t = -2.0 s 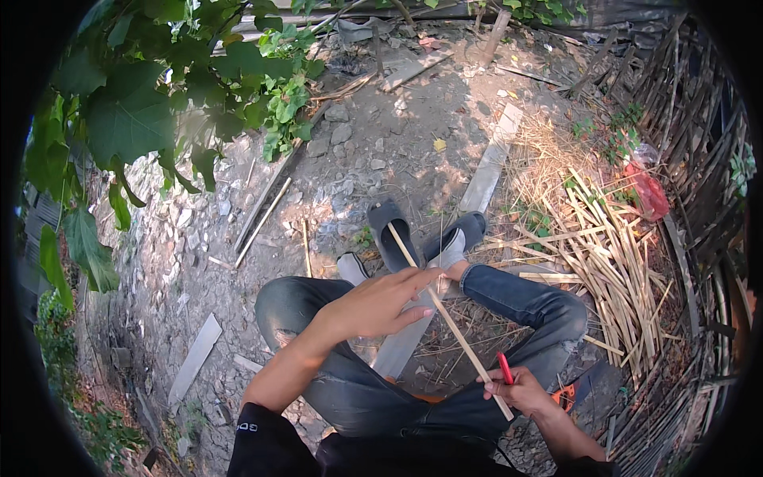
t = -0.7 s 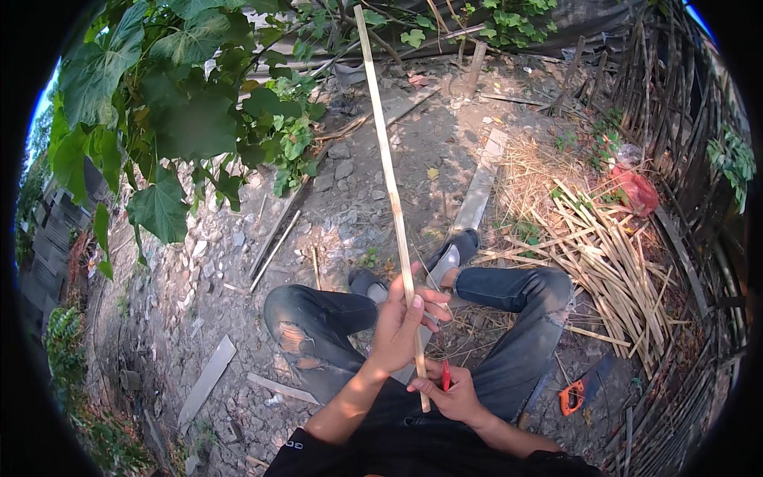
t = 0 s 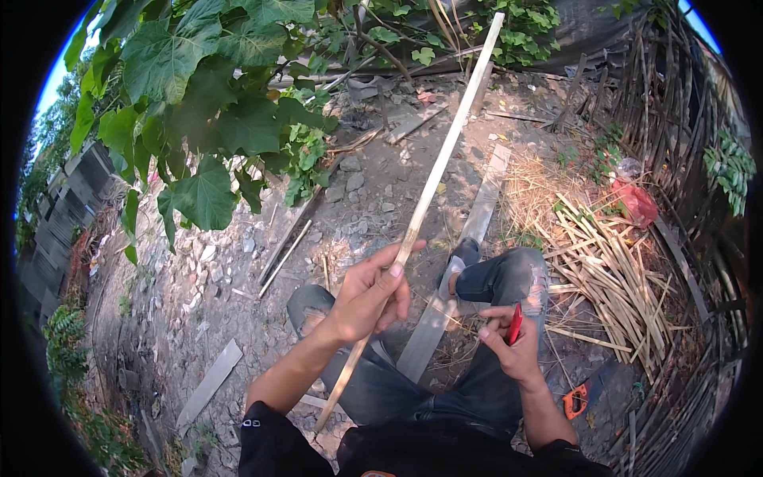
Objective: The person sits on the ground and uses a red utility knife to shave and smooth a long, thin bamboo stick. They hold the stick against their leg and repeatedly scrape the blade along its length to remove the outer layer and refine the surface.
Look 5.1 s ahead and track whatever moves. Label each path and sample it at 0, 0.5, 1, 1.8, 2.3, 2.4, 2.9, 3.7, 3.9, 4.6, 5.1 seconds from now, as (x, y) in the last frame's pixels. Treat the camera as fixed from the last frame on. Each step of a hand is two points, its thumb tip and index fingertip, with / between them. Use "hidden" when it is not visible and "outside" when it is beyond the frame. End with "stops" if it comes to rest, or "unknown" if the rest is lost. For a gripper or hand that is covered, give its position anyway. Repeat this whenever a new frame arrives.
long thin bamboo stick: (414, 229) (438, 224) (419, 231) (430, 250) (422, 268) (423, 266) (428, 251) (433, 267) (432, 261) (436, 257) (437, 253)
red utility knife: (515, 326) (467, 174) (447, 249) (461, 228) (498, 221) (475, 226) (455, 212) (455, 251) (460, 237) stops
left hand: (395, 262)/(412, 240) (425, 260)/(440, 248) (412, 247)/(422, 240) (421, 273)/(432, 271) (405, 289)/(423, 286) (406, 284)/(426, 282) (413, 275)/(426, 266) (421, 292)/(426, 274) stops
right hand: (478, 332)/(479, 315) (441, 196)/(443, 180) (441, 251)/(455, 257) (465, 220)/(484, 234) (484, 220)/(487, 230) (455, 229)/(460, 237) (441, 214)/(452, 219) (446, 248)/(449, 260) (448, 239)/(452, 253) (446, 238)/(451, 255) (443, 240)/(445, 249)

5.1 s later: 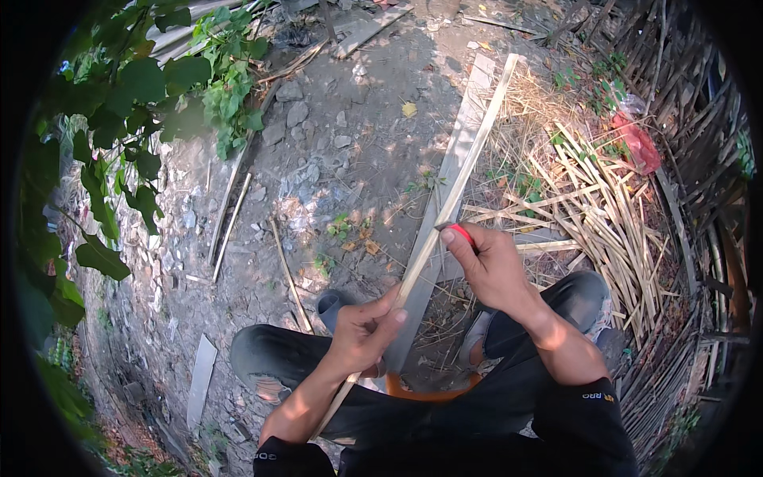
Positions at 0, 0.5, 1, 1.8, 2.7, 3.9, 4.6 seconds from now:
long thin bamboo stick: (424, 254) (413, 251) (410, 247) (441, 289) (399, 284) (403, 302) (399, 296)
red utility knife: (460, 233) (423, 280) (418, 277) (497, 227) (420, 285) (446, 246) (424, 296)
left hand: (401, 315)/(405, 283) (395, 314)/(397, 281) (390, 310)/(394, 276) (420, 331)/(439, 320) (400, 312)/(401, 278) (408, 324)/(409, 295) (400, 312)/(403, 283)
right hand: (438, 247)/(437, 248) (417, 272)/(428, 276) (411, 273)/(421, 278) (466, 216)/(467, 228) (413, 286)/(439, 278) (470, 221)/(477, 234) (418, 298)/(441, 296)

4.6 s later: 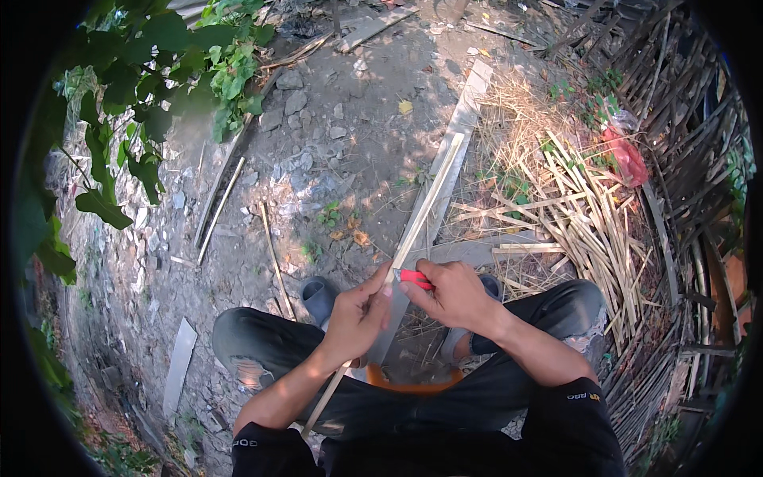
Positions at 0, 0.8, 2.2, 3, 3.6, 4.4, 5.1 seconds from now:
long thin bamboo stick: (390, 278) (384, 303) (413, 361) (422, 363) (439, 351) (438, 342) (448, 349)
red utility knife: (415, 279) hidden (494, 332) hidden hidden (484, 364) (469, 351)
left hand: (391, 293)/(394, 266) (381, 322)/(394, 297) (374, 392)/(376, 378) (409, 380)/(408, 368) (434, 362)/(432, 356) (429, 362)/(423, 353) (432, 368)/(434, 350)
right hand: (409, 279)/(431, 280) (585, 164)/(570, 193) (496, 333)/(487, 336) (474, 331)/(467, 331) (462, 340)/(470, 345) (459, 365)/(459, 362) (460, 353)/(470, 357)

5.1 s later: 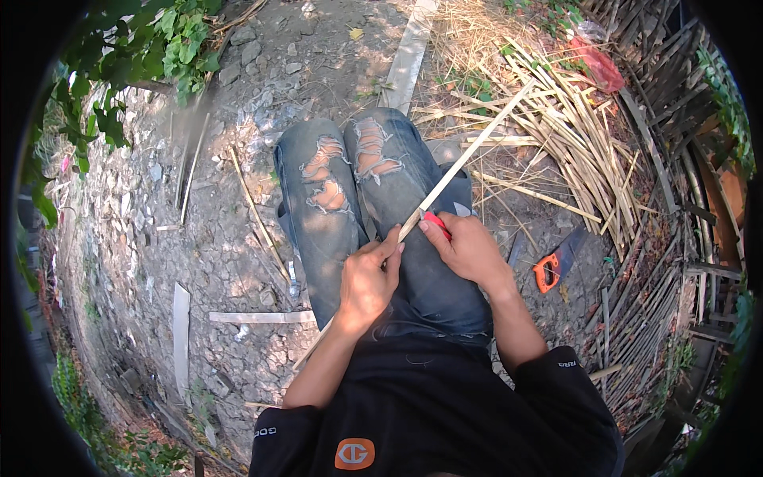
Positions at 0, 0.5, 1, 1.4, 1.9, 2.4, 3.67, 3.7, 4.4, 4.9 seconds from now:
long thin bamboo stick: (411, 223) (389, 241) (346, 283) (385, 252) (402, 243) (389, 253) (393, 242) (392, 242) (369, 266) (370, 242)
red utility knife: (436, 224) (423, 225) (452, 213) (474, 204) (433, 238) (421, 242) (432, 236) (432, 235) (491, 172) (489, 173)
left hand: (398, 247)/(397, 226) (372, 268)/(372, 249) (305, 326)/(304, 313) (361, 279)/(358, 264) (399, 256)/(401, 243) (386, 270)/(384, 253) (378, 268)/(377, 254) (378, 268)/(377, 254) (355, 290)/(352, 277) (351, 276)/(349, 261)
right hand: (425, 224)/(441, 235) (412, 226)/(436, 238) (562, 162)/(557, 189) (467, 204)/(472, 218) (423, 241)/(444, 247) (412, 247)/(436, 250) (423, 241)/(444, 245) (422, 241)/(444, 245) (487, 175)/(492, 192) (486, 175)/(490, 192)

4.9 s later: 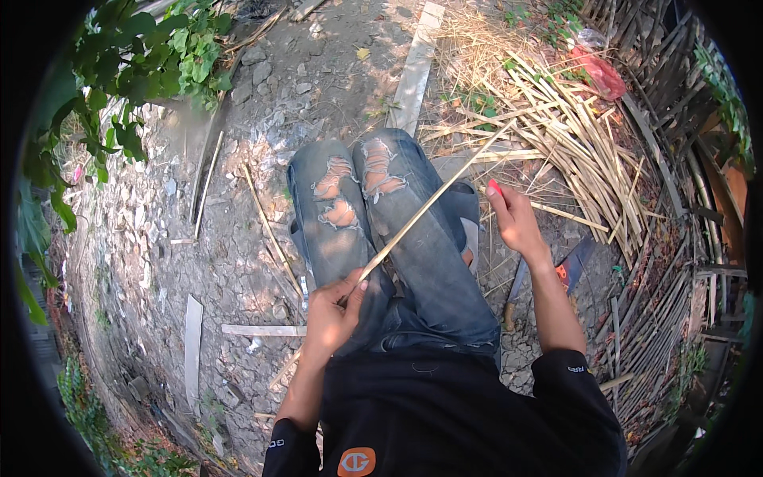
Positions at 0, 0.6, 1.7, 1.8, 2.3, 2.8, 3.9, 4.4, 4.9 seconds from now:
long thin bamboo stick: (381, 255) (399, 257) (426, 209) (429, 201) (386, 218) (385, 218) (387, 234) (365, 221) (377, 248)
red utility knife: (495, 188) (443, 238) (471, 171) (459, 183) (430, 196) (406, 230) (435, 176) (394, 219) (415, 206)
left hand: (363, 287)/(361, 274) (386, 279)/(383, 266) (403, 259)/(399, 229) (404, 259)/(401, 230) (376, 257)/(373, 233) (375, 251)/(375, 228) (367, 275)/(384, 264) (353, 260)/(364, 235) (361, 285)/(370, 264)
right hand: (492, 190)/(496, 206) (436, 241)/(454, 244) (426, 195)/(436, 181) (416, 207)/(428, 194) (411, 207)/(436, 210) (393, 237)/(424, 226) (402, 185)/(411, 190) (378, 236)/(391, 227) (399, 221)/(422, 213)

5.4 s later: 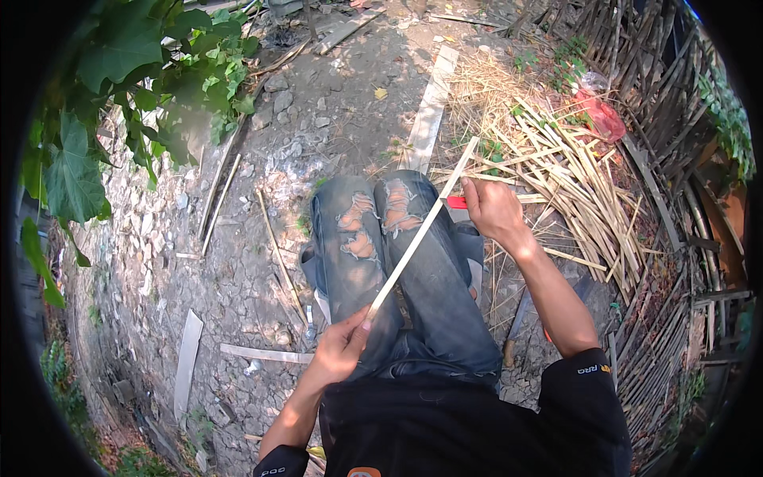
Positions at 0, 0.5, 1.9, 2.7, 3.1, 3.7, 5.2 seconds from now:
long thin bamboo stick: (384, 293) (386, 264) (389, 282) (379, 277) (372, 281) (368, 286) (357, 225)
red utility knife: (457, 203) (410, 257) (448, 208) (409, 244) (402, 250) (482, 164) (409, 113)
left hand: (367, 321)/(373, 300) (372, 300)/(380, 278) (365, 322)/(388, 315) (376, 313)/(374, 287) (371, 319)/(371, 296) (357, 326)/(358, 307) (346, 271)/(360, 250)
right hand: (461, 179)/(469, 193) (403, 263)/(427, 247) (407, 222)/(409, 219) (395, 258)/(420, 254) (397, 255)/(421, 246) (482, 160)/(475, 180) (392, 119)/(419, 124)

